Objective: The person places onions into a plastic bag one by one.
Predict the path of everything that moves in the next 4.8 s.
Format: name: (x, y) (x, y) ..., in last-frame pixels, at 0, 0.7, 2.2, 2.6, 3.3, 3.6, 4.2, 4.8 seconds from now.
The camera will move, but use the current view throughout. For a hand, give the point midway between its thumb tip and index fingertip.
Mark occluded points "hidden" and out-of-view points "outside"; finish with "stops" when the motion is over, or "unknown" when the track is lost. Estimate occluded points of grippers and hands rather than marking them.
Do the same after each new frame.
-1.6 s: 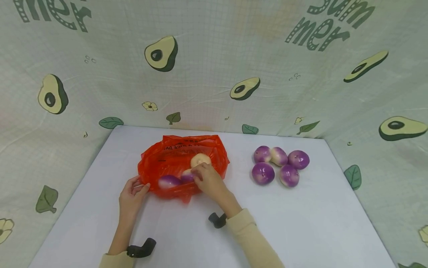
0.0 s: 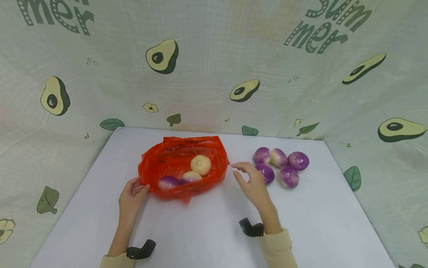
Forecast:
purple and white onion: (265, 173) (265, 173) (261, 175) (259, 175) (259, 174) (258, 170) (245, 163) (224, 158)
right hand: (234, 171) (260, 173) (270, 171) (267, 173) (267, 172) (266, 169) (252, 162) (228, 158)

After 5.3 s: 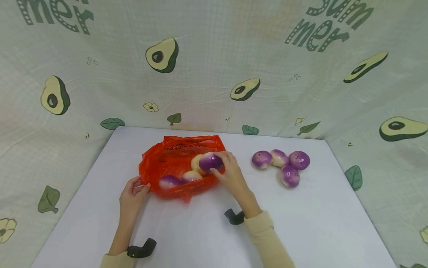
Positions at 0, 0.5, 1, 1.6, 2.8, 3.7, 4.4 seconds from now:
right hand: (213, 163) (209, 166) (209, 169) (206, 173) (226, 168) (273, 168) (292, 171)

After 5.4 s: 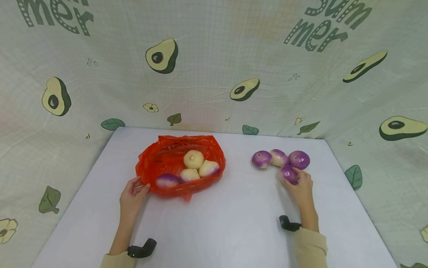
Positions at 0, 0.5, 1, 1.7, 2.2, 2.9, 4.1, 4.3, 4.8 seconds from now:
purple and white onion: (290, 175) (288, 175) (288, 176) (279, 180) (263, 177) (223, 168) (180, 166) (166, 159) (166, 159)
right hand: (293, 175) (292, 175) (292, 175) (282, 180) (265, 178) (222, 170) (177, 169) (177, 170) (180, 174)

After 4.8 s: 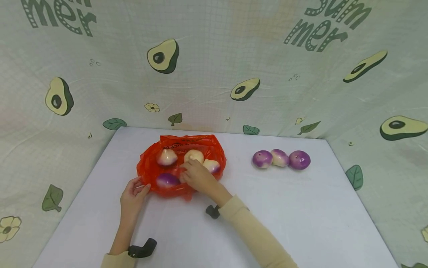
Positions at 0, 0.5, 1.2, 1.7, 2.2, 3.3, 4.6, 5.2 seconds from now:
purple and white onion: (262, 159) (262, 159) (262, 159) (262, 159) (262, 159) (261, 158) (251, 157) (231, 153)
right hand: (181, 173) (197, 167) (219, 161) (232, 158) (250, 156) (261, 158) (251, 156) (231, 153)

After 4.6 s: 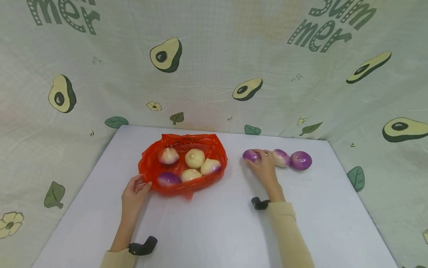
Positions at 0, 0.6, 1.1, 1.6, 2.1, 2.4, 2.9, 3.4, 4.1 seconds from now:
purple and white onion: (252, 157) (233, 152) (211, 157) (192, 157) (182, 151) (177, 152) (178, 151) (174, 163) (175, 165)
right hand: (252, 156) (232, 152) (209, 158) (189, 158) (179, 152) (175, 152) (174, 155) (170, 162) (189, 155)

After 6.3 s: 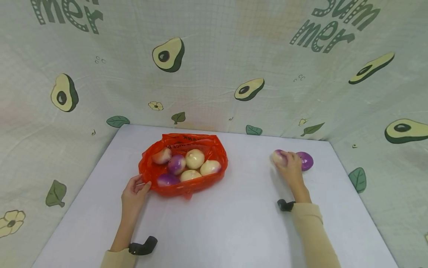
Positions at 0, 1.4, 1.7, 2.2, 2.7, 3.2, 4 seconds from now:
purple and white onion: (281, 158) (281, 157) (282, 157) (281, 158) (277, 158) (268, 153) (244, 150)
right hand: (283, 159) (285, 157) (285, 157) (285, 158) (280, 158) (272, 154) (246, 152)

